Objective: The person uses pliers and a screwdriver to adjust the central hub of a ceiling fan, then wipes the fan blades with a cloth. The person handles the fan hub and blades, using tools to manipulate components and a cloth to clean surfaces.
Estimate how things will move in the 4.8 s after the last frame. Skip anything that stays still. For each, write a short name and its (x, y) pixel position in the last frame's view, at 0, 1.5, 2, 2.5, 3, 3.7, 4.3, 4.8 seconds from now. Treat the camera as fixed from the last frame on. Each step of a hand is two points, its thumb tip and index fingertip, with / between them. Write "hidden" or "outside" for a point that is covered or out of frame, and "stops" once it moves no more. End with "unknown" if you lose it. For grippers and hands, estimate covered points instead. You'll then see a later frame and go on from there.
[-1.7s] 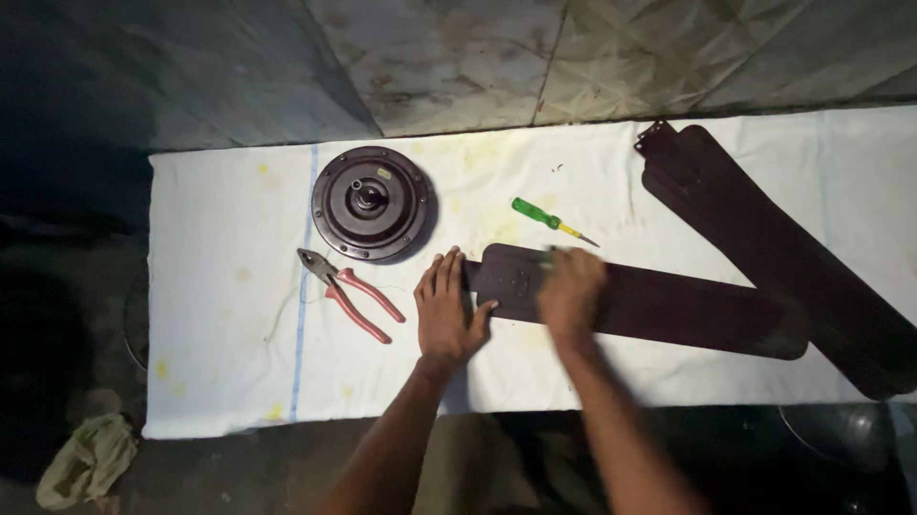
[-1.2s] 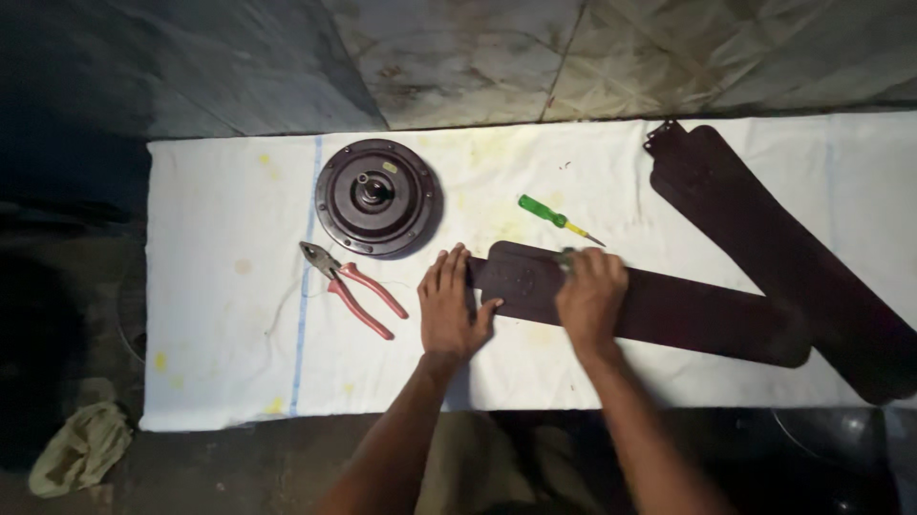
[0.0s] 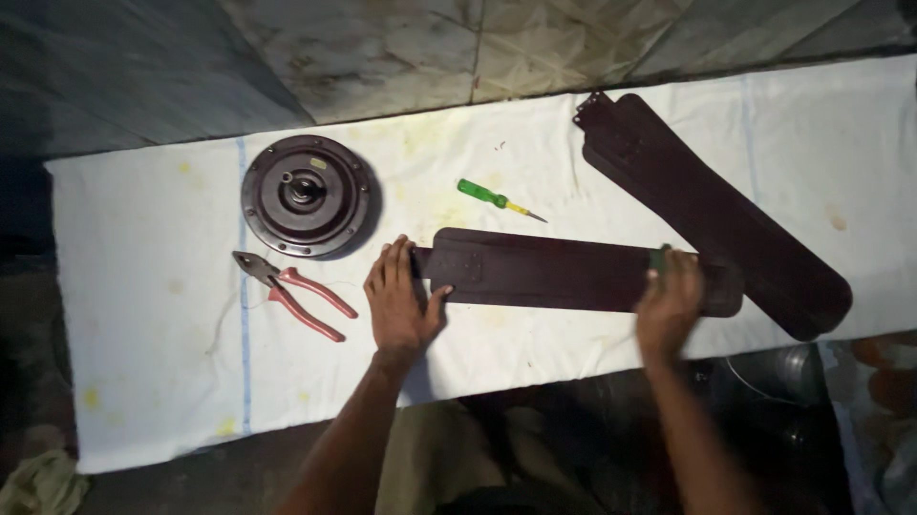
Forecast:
dark brown fan blade: (580, 275) (580, 275) (580, 275) (580, 275) (580, 275) (580, 275) (582, 276) (557, 272)
green scouring pad: (659, 262) (701, 287) (461, 291) (699, 273) (730, 259) (448, 259) (610, 250) (581, 291)
left hand: (447, 288)/(404, 244) (449, 291)/(406, 244) (445, 288)/(403, 243) (447, 290)/(404, 244) (448, 287)/(405, 243) (446, 289)/(406, 243) (440, 282)/(413, 251) (385, 290)/(372, 283)
right hand: (650, 275)/(667, 253) (707, 297)/(713, 289) (466, 300)/(467, 291) (692, 275)/(699, 269) (722, 265)/(727, 250) (446, 277)/(430, 253) (605, 286)/(607, 227) (581, 288)/(585, 275)

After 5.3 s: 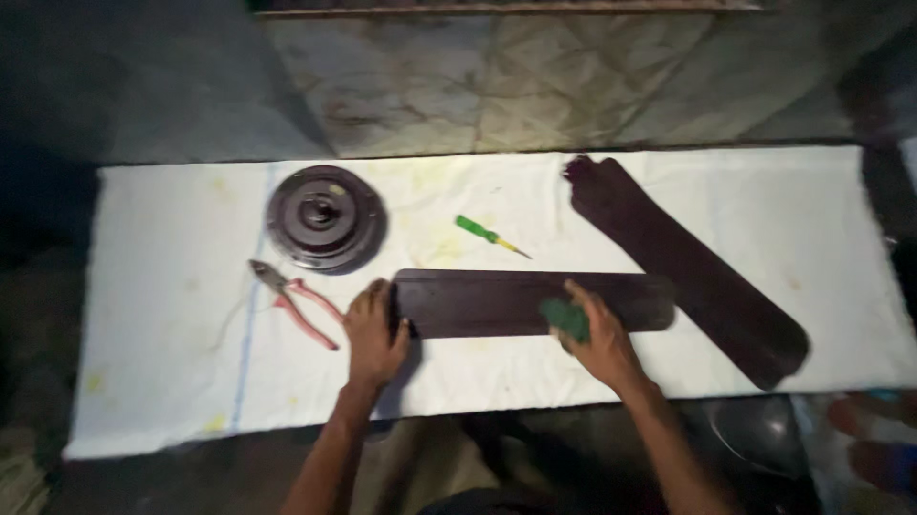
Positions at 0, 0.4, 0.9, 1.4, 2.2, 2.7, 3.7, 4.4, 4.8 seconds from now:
green scouring pad: (566, 318) (580, 283) (526, 286) (471, 288) (651, 319) (482, 336) (558, 289) (628, 305) (464, 312)
left hand: (406, 323)/(388, 280) (430, 326)/(395, 277) (429, 332)/(393, 282) (429, 331)/(390, 282) (425, 327)/(392, 280) (425, 326)/(392, 278) (428, 324)/(394, 278) (420, 324)/(396, 279) (414, 322)/(394, 278)
right hand: (561, 333)/(572, 289) (566, 294)/(582, 269) (526, 291)/(518, 277) (475, 299)/(466, 287) (651, 332)/(656, 329) (497, 348)/(482, 333) (564, 292)/(556, 286) (597, 308)/(619, 280) (463, 330)/(441, 304)

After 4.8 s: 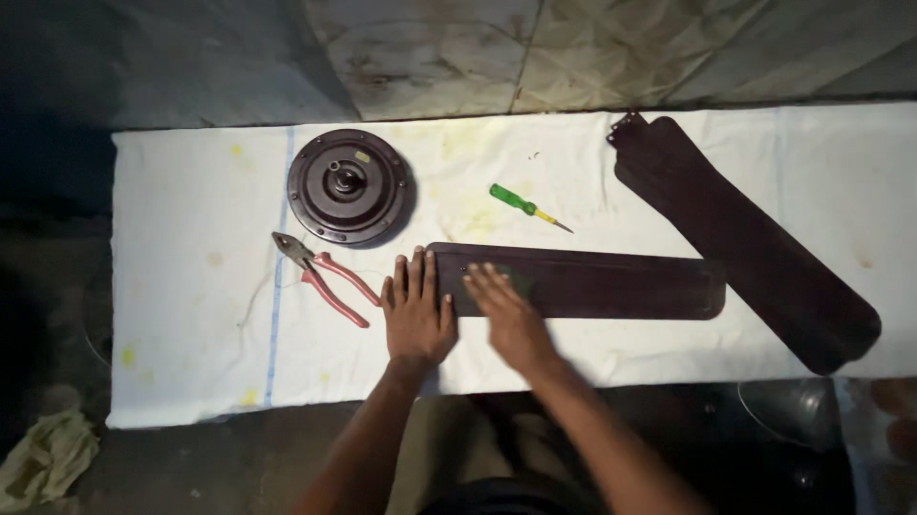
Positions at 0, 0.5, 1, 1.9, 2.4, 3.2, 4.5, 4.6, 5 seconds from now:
dark brown fan blade: (567, 283) (567, 283) (567, 283) (557, 288) (516, 269) (350, 309) (312, 305) stops
green scouring pad: (499, 286) (609, 285) (566, 294) (536, 265) (476, 257) (311, 296) (697, 260) (721, 249) (727, 240)
green and yellow screwdriver: (529, 207) (529, 207) (529, 207) (529, 207) (529, 207) (529, 207) (505, 217) (505, 216) (463, 186)
left hand: (447, 297)/(427, 252) (447, 293)/(426, 248) (441, 297)/(423, 250) (435, 293)/(413, 249) (432, 340)/(367, 271) (264, 369)/(225, 289) (558, 242)/(564, 210) (546, 238)/(556, 210) (495, 202)/(499, 195)
right hand: (498, 305)/(475, 279) (592, 294)/(578, 264) (561, 316)/(526, 295) (529, 323)/(519, 245) (508, 320)/(445, 251) (333, 358)/(286, 287) (664, 275)/(700, 227) (689, 268)/(734, 208) (698, 269)/(743, 196)

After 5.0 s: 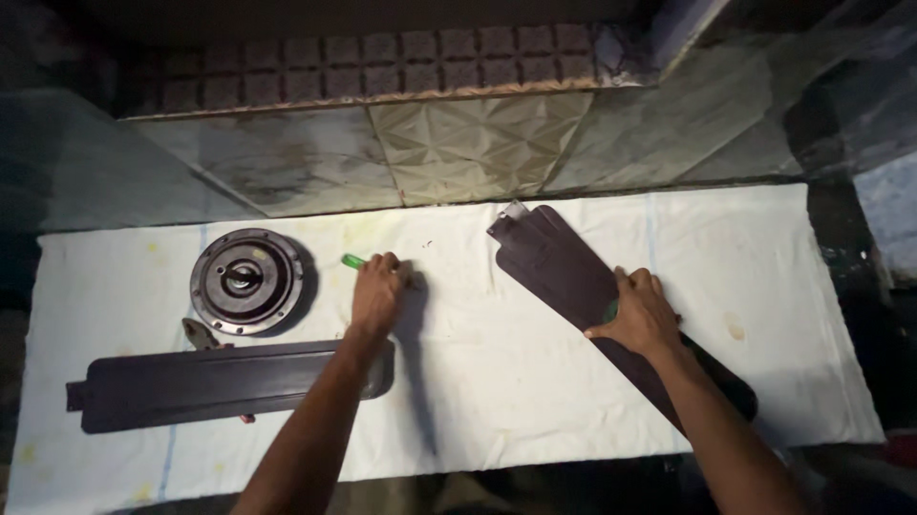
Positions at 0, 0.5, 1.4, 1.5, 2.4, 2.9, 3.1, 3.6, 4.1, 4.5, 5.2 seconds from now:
dark brown fan blade: (232, 383) (232, 383) (198, 380) (138, 398) stops
dark brown fan blade: (613, 310) (611, 306) (535, 315) (483, 322) (421, 335) stops
green scouring pad: (612, 309) (629, 285) (534, 326) (482, 348) (456, 332) (418, 330) (407, 331) (450, 306) (447, 313) (453, 313) (553, 328)
green and yellow screwdriver: (372, 267) (322, 252) (318, 244) stops
left hand: (402, 281)/(406, 275) (350, 268)/(354, 262) (376, 371)/(365, 339) (328, 331)/(329, 316) (335, 356)/(280, 320) (360, 361)/(311, 313) stops
right hand: (588, 337)/(623, 268) (605, 309)/(631, 272) (531, 324)/(530, 319) (478, 332)/(482, 338) (439, 326)/(449, 321) (381, 343)/(383, 312) (410, 339)/(396, 316) (447, 314)/(455, 295) (452, 326)/(445, 304) (443, 330)/(438, 306) (535, 347)/(537, 325)

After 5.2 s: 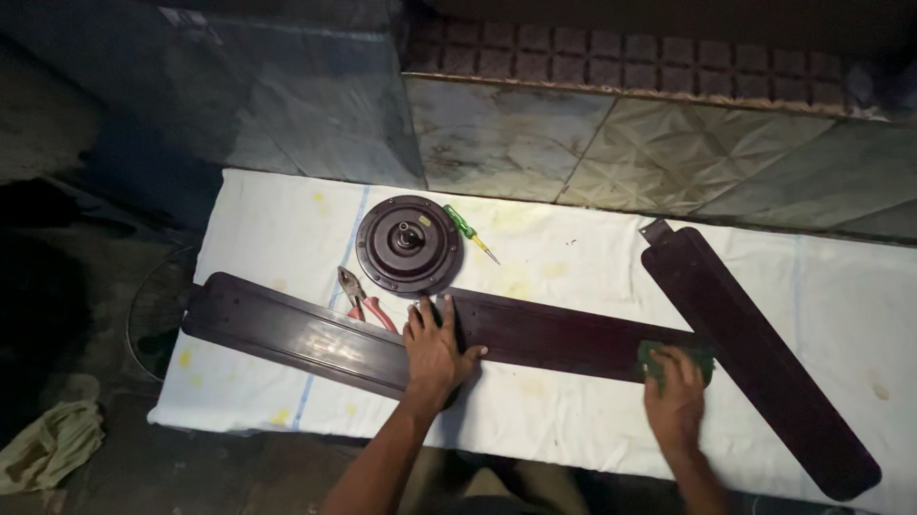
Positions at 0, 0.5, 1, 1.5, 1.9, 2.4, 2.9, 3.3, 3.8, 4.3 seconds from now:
green scouring pad: (673, 362) (518, 333) (671, 360) (580, 323) (573, 325) (662, 352) (636, 366) (654, 358) (678, 347) (698, 351)
right hand: (649, 377)/(657, 356) (500, 360)/(501, 339) (635, 359)/(655, 336) (557, 338)/(553, 322) (545, 342)/(542, 318) (655, 358)/(664, 354) (642, 380)/(639, 357) (531, 356)/(535, 361) (672, 337)/(682, 345) (694, 359)/(704, 357)

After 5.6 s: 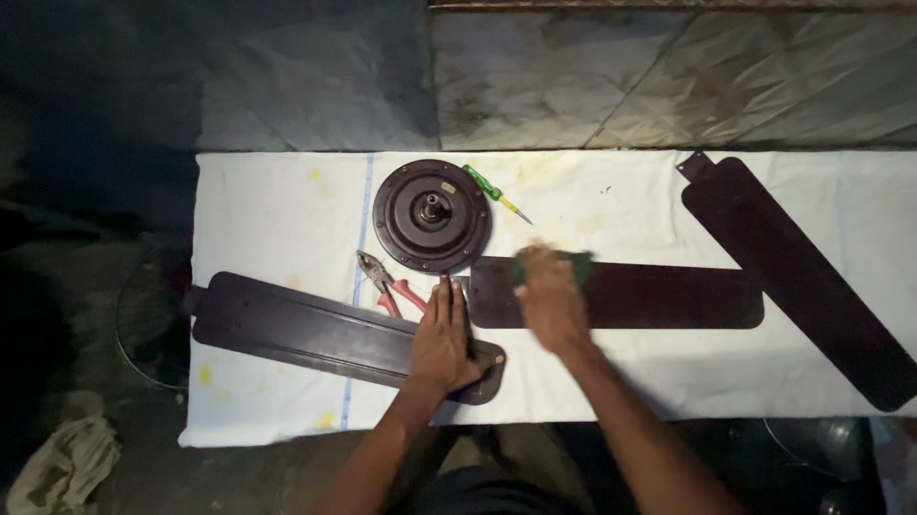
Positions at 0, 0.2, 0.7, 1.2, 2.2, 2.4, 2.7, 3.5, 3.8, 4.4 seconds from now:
dark brown fan blade: (608, 295) (608, 295) (608, 295) (608, 295) (608, 295) (608, 295) (608, 295) (596, 295) (608, 291) (689, 304)
green scouring pad: (559, 267) (550, 274) (542, 272) (568, 275) (583, 298) (709, 303) (637, 306) (582, 316) (650, 316) (713, 280)
left hand: (504, 360)/(451, 285) (502, 360)/(455, 288) (499, 358)/(452, 285) (498, 356)/(450, 286) (503, 351)/(453, 278) (504, 353)/(457, 275) (509, 347)/(455, 278) (510, 332)/(469, 267) (513, 324)/(493, 271) (513, 289)/(507, 272)
right hand: (520, 290)/(532, 250) (498, 285)/(517, 250) (503, 296)/(516, 257) (532, 284)/(557, 245) (553, 322)/(560, 276) (677, 313)/(701, 276) (604, 315)/(625, 279) (571, 334)/(567, 322) (635, 335)/(638, 300) (721, 284)/(695, 266)

